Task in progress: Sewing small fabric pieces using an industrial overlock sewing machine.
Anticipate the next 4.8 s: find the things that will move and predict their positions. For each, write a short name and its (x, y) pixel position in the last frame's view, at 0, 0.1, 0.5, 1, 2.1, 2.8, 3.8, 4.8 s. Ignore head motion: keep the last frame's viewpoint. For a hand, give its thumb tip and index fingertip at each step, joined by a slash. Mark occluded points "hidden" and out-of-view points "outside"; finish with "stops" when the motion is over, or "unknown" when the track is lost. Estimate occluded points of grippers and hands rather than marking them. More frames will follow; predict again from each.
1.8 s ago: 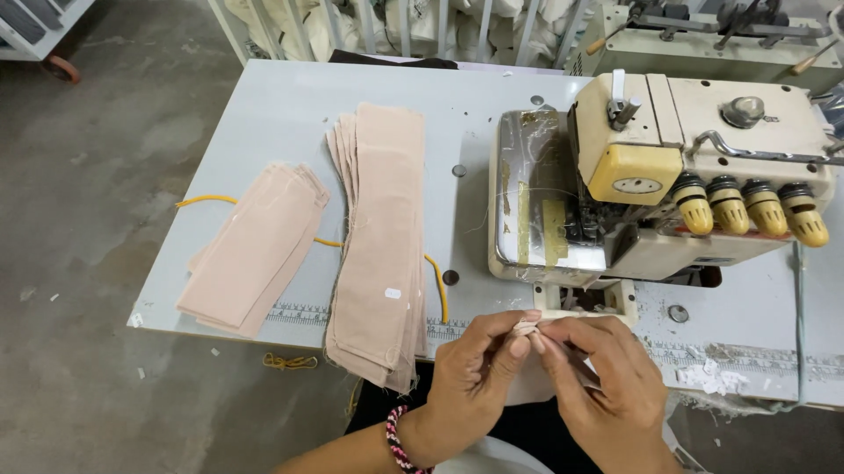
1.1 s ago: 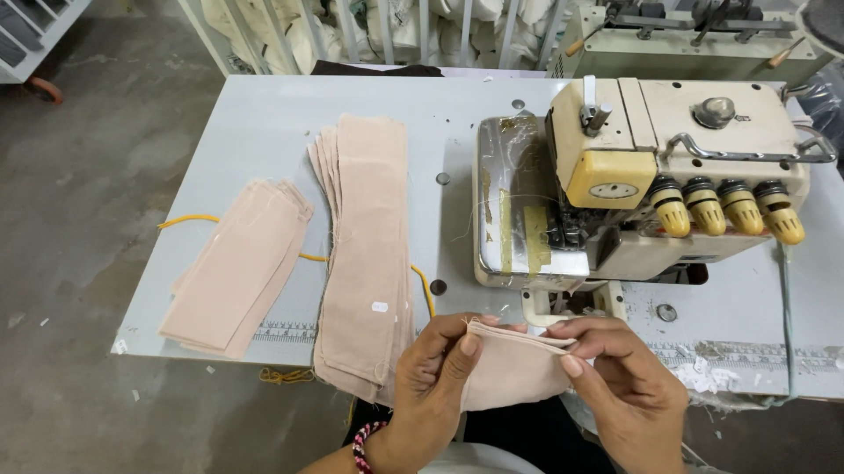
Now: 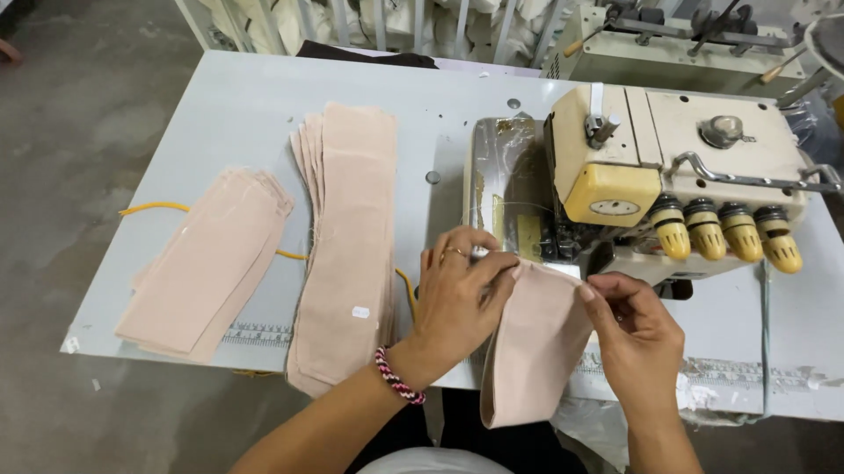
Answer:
pale pink fabric piece: (531, 342) (530, 340) (528, 333) (524, 314) (505, 291) (497, 287) (515, 283) (504, 315)
left hand: (511, 274)/(511, 263) (509, 267)/(509, 259) (509, 266)/(524, 241) (521, 284)/(533, 249) (506, 258)/(531, 238) (500, 252)/(524, 235) (461, 324)/(448, 310) (451, 332)/(445, 307)
right hand: (586, 300)/(594, 285) (580, 292)/(588, 279) (570, 287)/(581, 278) (569, 290)/(571, 269) (549, 302)/(559, 277) (536, 309)/(546, 279) (536, 347)/(551, 326) (537, 374)/(531, 385)

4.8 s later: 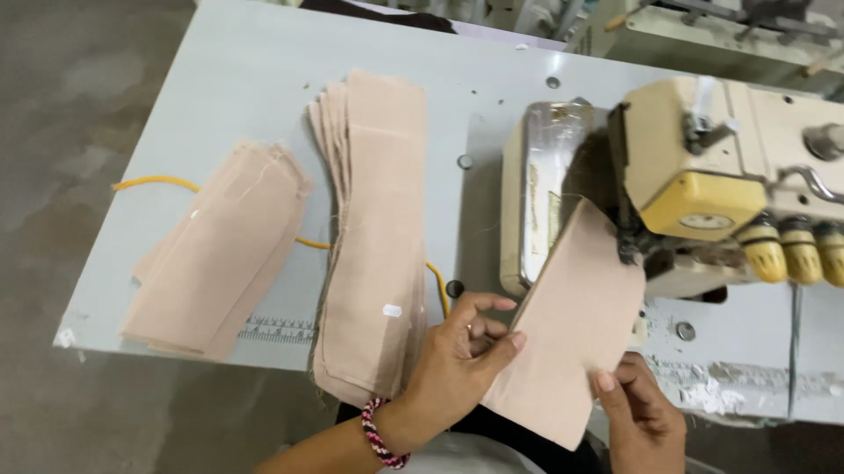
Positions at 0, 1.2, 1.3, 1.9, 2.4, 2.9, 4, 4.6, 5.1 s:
pale pink fabric piece: (570, 323) (565, 330) (565, 331) (571, 327) (570, 326) (584, 332) (570, 318) (571, 313) (581, 301)
left hand: (519, 344)/(509, 315) (513, 348)/(515, 313) (513, 355)/(523, 322) (529, 415)/(543, 370) (533, 419)/(544, 368) (572, 336)/(599, 297) (566, 320)/(607, 282) (577, 314)/(607, 266) (588, 312)/(608, 256)
right hand: (596, 384)/(589, 395) (550, 470)/(569, 448) (550, 471)/(566, 450) (557, 467)/(575, 452) (544, 446)/(548, 438) (538, 442)/(537, 428) (531, 425)/(533, 419) (539, 418)/(541, 414) (559, 410)/(566, 403)

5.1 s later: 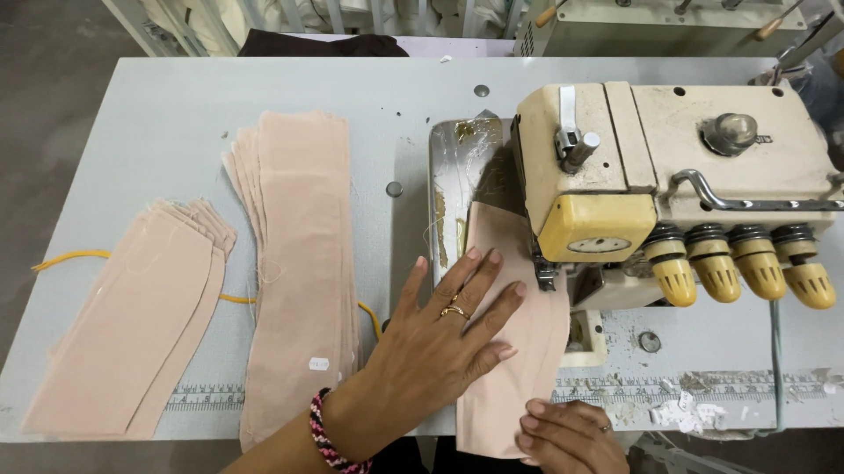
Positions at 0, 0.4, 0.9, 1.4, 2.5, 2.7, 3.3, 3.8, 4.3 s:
pale pink fabric piece: (517, 329) (517, 319) (514, 299) (510, 273) (495, 231) (497, 218) (495, 191) (481, 165) (468, 248)
left hand: (510, 349)/(522, 286) (503, 356)/(526, 315) (501, 349)/(520, 310) (502, 355)/(517, 315) (504, 306)/(518, 264) (500, 295)/(514, 261) (502, 320)/(520, 283) (481, 240)/(482, 223) (460, 395)/(465, 352)
right hand: (516, 445)/(521, 437) (534, 428)/(532, 426) (549, 402)/(540, 404) (550, 382)/(542, 378) (565, 329)/(551, 322) (556, 332)/(546, 318) (551, 345)/(550, 320) (553, 410)/(546, 399) (508, 352)/(502, 335)

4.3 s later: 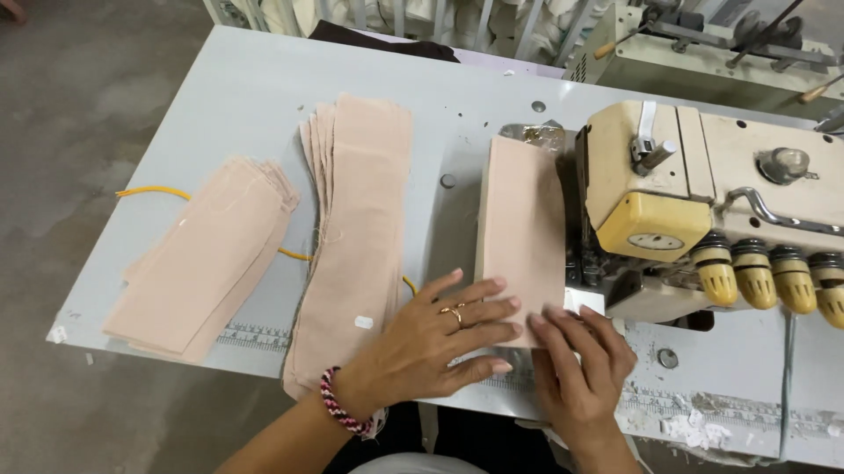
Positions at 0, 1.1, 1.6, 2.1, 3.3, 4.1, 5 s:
pale pink fabric piece: (524, 241) (413, 264) (218, 238) stops
pale pink fabric piece with white sticker: (360, 246) (360, 246) (349, 245) (400, 253) (517, 392) (505, 440) (531, 418)
left hand: (506, 362)/(515, 327) (384, 247)/(390, 201) (194, 226)/(180, 189) (357, 333)/(447, 341) (483, 354)/(502, 337) (479, 421)/(489, 401) (497, 414)/(509, 392)
right hand: (539, 343)/(540, 324) (445, 375)/(454, 340) (354, 400)/(347, 364) (465, 363)/(486, 290) (571, 409)/(581, 398) (541, 433)/(566, 408) (586, 396)/(612, 383)

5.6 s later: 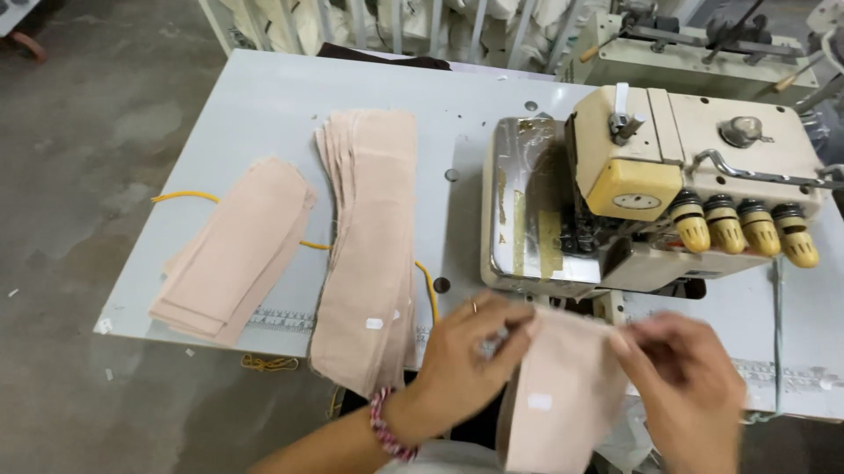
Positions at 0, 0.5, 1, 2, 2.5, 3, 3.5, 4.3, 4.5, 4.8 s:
pale pink fabric piece with white sticker: (561, 388) (552, 324) (547, 309) (532, 284) (531, 283) (524, 276) (525, 269) (542, 272) (547, 272) (541, 294)
left hand: (534, 331)/(536, 316) (533, 259)/(542, 236) (539, 286)/(554, 249) (542, 253)/(554, 227) (538, 250)/(553, 229) (526, 248)/(550, 226) (529, 237)/(550, 216) (494, 302)/(478, 284) (490, 296)/(482, 289) (490, 301)/(480, 270)
right hand: (623, 350)/(645, 333) (590, 275)/(603, 267) (585, 289)/(592, 266) (578, 284)/(595, 263) (576, 285)/(592, 261) (563, 298)/(577, 270) (566, 291)/(579, 265) (579, 336)/(599, 319) (568, 340)/(570, 331) (578, 353)/(588, 334)

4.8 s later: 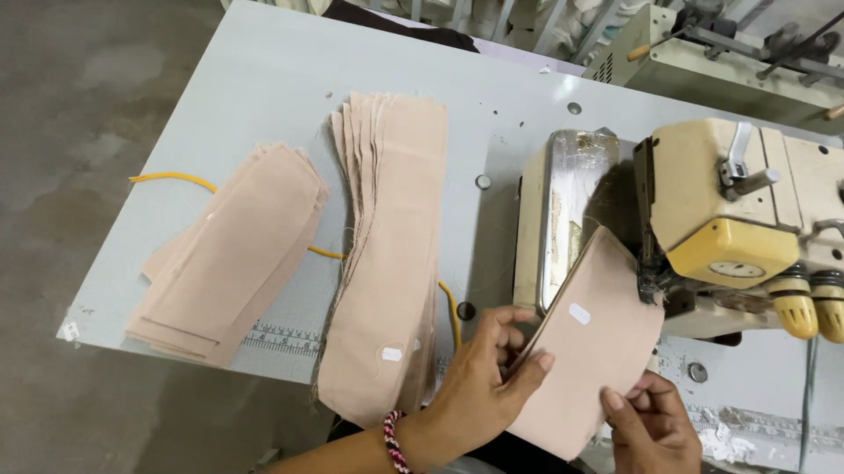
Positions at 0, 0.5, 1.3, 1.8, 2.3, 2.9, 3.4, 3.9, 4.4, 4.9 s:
pale pink fabric piece with white sticker: (588, 342) (585, 352) (584, 360) (574, 355) (579, 360) (584, 361) (591, 362) (587, 359) (582, 357) (595, 349)
left hand: (545, 362)/(533, 320) (536, 360)/(527, 323) (543, 363)/(557, 330) (533, 356)/(545, 326) (536, 359)/(548, 327) (554, 360)/(567, 330) (631, 365)/(661, 326) (621, 359)/(659, 325) (625, 358)/(660, 318) (633, 353)/(654, 305)
right hand: (614, 403)/(626, 383) (624, 409)/(634, 391) (630, 424)/(647, 394) (576, 460)/(588, 464) (563, 470)/(577, 471) (535, 458)/(536, 448) (538, 460)/(540, 453) (535, 460)/(543, 455) (539, 456)/(546, 453) (560, 453)/(564, 440)

